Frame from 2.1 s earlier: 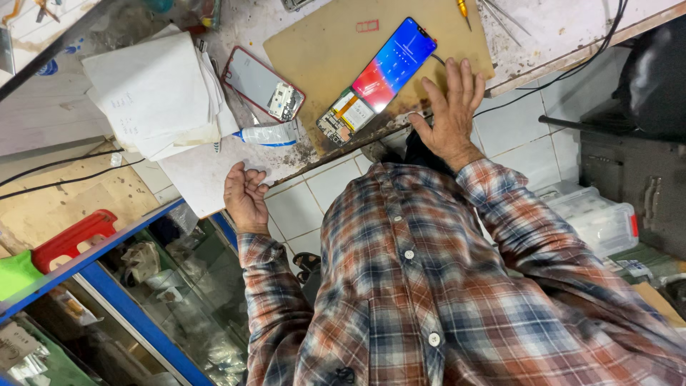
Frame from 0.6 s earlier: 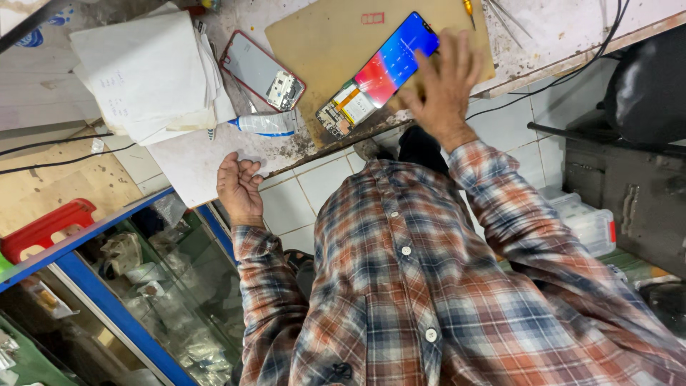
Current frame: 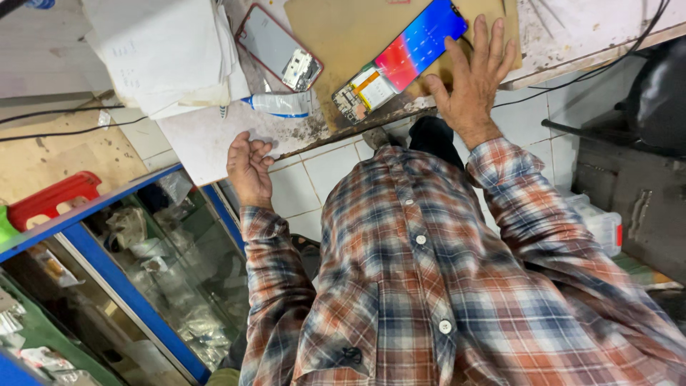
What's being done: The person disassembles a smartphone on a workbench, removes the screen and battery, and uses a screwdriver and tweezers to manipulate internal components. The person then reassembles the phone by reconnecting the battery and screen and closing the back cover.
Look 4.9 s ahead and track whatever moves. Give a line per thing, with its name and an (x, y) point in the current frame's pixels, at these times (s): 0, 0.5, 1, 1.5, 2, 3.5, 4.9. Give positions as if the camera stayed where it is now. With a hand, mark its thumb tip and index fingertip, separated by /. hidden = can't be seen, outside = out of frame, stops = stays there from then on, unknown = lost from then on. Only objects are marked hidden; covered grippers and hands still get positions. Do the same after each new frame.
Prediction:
left hand: (240, 143)/(245, 135) (244, 142)/(249, 134) (342, 144)/(342, 133) (378, 159)/(371, 137) (121, 234)/(102, 229) (366, 99)/(343, 69) (375, 146)/(344, 103)
right hand: (428, 79)/(446, 43) (389, 126)/(390, 98) (395, 116)/(392, 101) (402, 111)/(396, 98) (451, 50)/(448, 31) (337, 142)/(308, 132) (341, 74)/(340, 74)

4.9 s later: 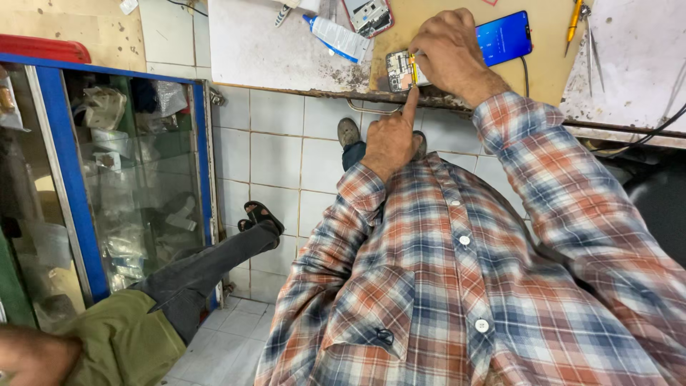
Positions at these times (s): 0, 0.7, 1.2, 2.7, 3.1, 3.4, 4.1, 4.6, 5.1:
open phone chassis with circuit board: (407, 70) (407, 70) (407, 70) (407, 70) (407, 70) (407, 70) (407, 70) (450, 71) (445, 72)
black charging cable: (526, 77) (526, 77) (526, 77) (526, 77) (526, 77) (526, 77) (526, 77) (524, 96) (506, 132)
left hand: (416, 141)/(409, 86) (411, 126)/(394, 76) (332, 62)/(403, 21) (409, 102)/(392, 66) (426, 133)/(413, 82) (425, 135)/(414, 82) (427, 127)/(415, 85) (447, 88)/(433, 27) (444, 83)/(432, 35)
right hand: (418, 58)/(417, 57) (413, 53)/(411, 48) (587, 57)/(509, 24) (419, 61)/(420, 55) (416, 57)/(416, 58) (416, 58)/(415, 57) (450, 100)/(452, 95) (511, 88)/(518, 76) (492, 86)/(496, 75)

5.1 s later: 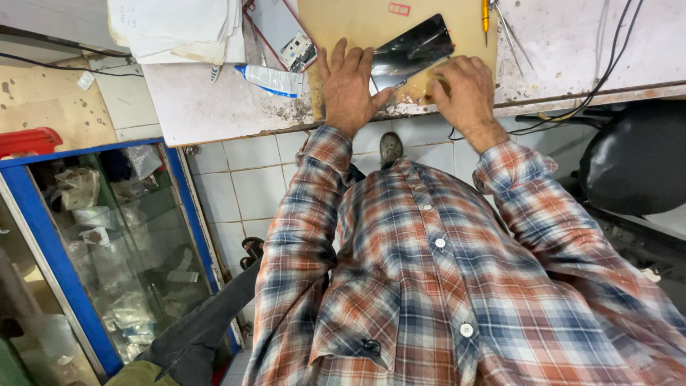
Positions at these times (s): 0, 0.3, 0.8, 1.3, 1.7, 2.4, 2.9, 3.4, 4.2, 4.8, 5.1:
smartphone display panel: (411, 53) (408, 42) (405, 42) (404, 47) (403, 41) (398, 36) (398, 38) (400, 42) stops
white phone battery with yellow edges: (369, 85) (369, 86) (367, 88) (368, 92) (372, 87) (381, 82) (381, 82) (382, 84) stops
black charging cable: (452, 129) (453, 134) (454, 132) (455, 135) (458, 124) (461, 124) (460, 124) (461, 122) (465, 118) stops
left hand: (390, 92)/(367, 50) (390, 87)/(359, 48) (390, 89)/(360, 49) (388, 90)/(358, 51) (387, 87)/(356, 49) (381, 82)/(351, 45) (383, 83)/(350, 47) stops
right hand: (436, 85)/(437, 74) (433, 80)/(435, 69) (413, 70)/(410, 60) (410, 68)/(409, 57) (435, 57)/(439, 49) (410, 68)/(408, 60) (408, 70)/(410, 62) (406, 70)/(409, 64) (407, 76)/(410, 66) (410, 73)/(410, 64) (413, 74)/(410, 59)

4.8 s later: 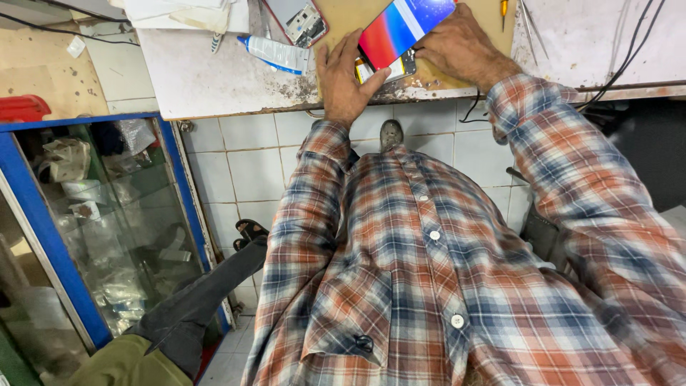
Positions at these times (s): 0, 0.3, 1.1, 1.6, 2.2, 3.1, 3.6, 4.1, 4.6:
smartphone display panel: (406, 26) (407, 24) (408, 20) (410, 18) (431, 35) (404, 37) (405, 42) stops
open phone chassis with circuit board: (384, 70) (384, 69) (385, 69) (384, 67) (398, 83) (360, 79) stops
white phone battery with yellow edges: (390, 70) (390, 69) (389, 68) (389, 66) (404, 82) (355, 78) stops
black charging cable: (473, 108) (474, 104) (471, 108) (470, 65) (470, 65) (470, 65) hidden hidden hidden
left hand: (388, 71)/(358, 29) (389, 72)/(360, 28) (389, 71)/(359, 28) (388, 67)/(359, 26) (401, 86)/(377, 43) (381, 87)/(356, 40) stops
right hand: (418, 55)/(418, 45) (421, 57)/(419, 40) (419, 53)/(419, 41) (416, 91)/(423, 51) (423, 107)/(431, 69) (427, 103)/(449, 51) (430, 105)/(453, 56) (427, 103)/(451, 53) (428, 99)/(450, 52)

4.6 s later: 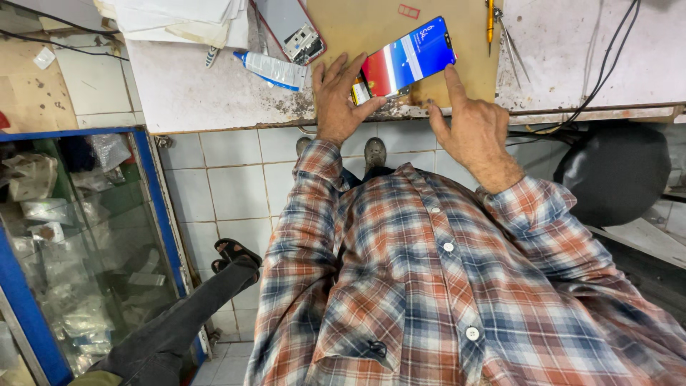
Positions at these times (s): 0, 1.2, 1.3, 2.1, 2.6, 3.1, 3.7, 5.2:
smartphone display panel: (407, 58) (403, 52) (404, 53) (408, 58) (409, 67) (429, 59) (430, 61) (415, 66)
open phone chassis with circuit board: (366, 94) (379, 93) (380, 93) (382, 92) (381, 94) (377, 95) stops
white phone battery with yellow edges: (360, 93) (375, 93) (376, 93) (370, 92) (373, 91) (372, 93) (379, 92) (379, 92)
black charging cable: hidden (458, 130) (458, 131) (447, 119) (441, 151) hidden hidden hidden
left hand: (387, 102)/(363, 56) (385, 98)/(359, 55) (384, 99)/(359, 56) (386, 100)/(364, 56) (387, 100)/(373, 54) (385, 106)/(361, 59) (364, 128)/(338, 111) (356, 126)/(337, 114)
right hand: (432, 109)/(453, 67) (407, 82)/(409, 71) (407, 80)/(411, 70) (442, 117)/(446, 109) (447, 156)/(447, 146) (379, 70)/(381, 63) (358, 85)/(359, 82) (423, 87)/(405, 42)

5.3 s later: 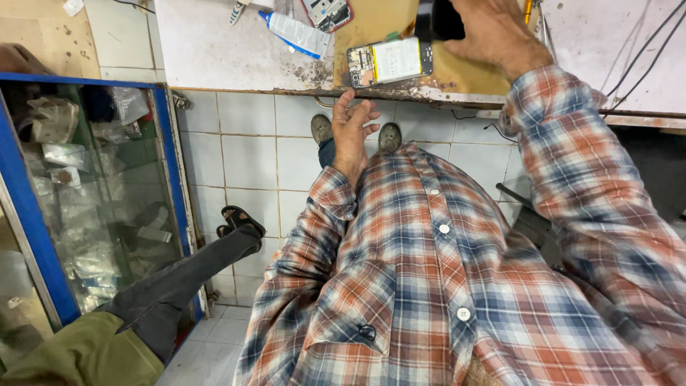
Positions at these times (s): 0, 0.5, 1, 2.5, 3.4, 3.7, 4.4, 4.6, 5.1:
smartphone display panel: (442, 17) outside stops
open phone chassis with circuit board: (389, 61) (391, 55) (386, 60) (389, 66) (369, 43) (335, 53) (339, 48) (339, 52) (357, 61)
white phone battery with yellow edges: (397, 60) (395, 57) (395, 64) (394, 84) (386, 73) (438, 22) (398, 30) stops
left hand: (364, 104)/(353, 93) (377, 107)/(378, 97) (353, 80)/(379, 69) (352, 55)/(407, 52) (337, 47)/(391, 37) (303, 42)/(360, 24) (308, 45)/(365, 18) (313, 52)/(366, 25) (318, 56)/(371, 40)
right hand: (449, 49)/(451, 4) (421, 84)/(407, 29) (407, 92)/(419, 24) (421, 51)/(434, 40) (401, 70)/(413, 71) (462, 17)/(476, 2) (381, 76)/(386, 56) (371, 77)/(380, 61) (386, 72)/(387, 72)

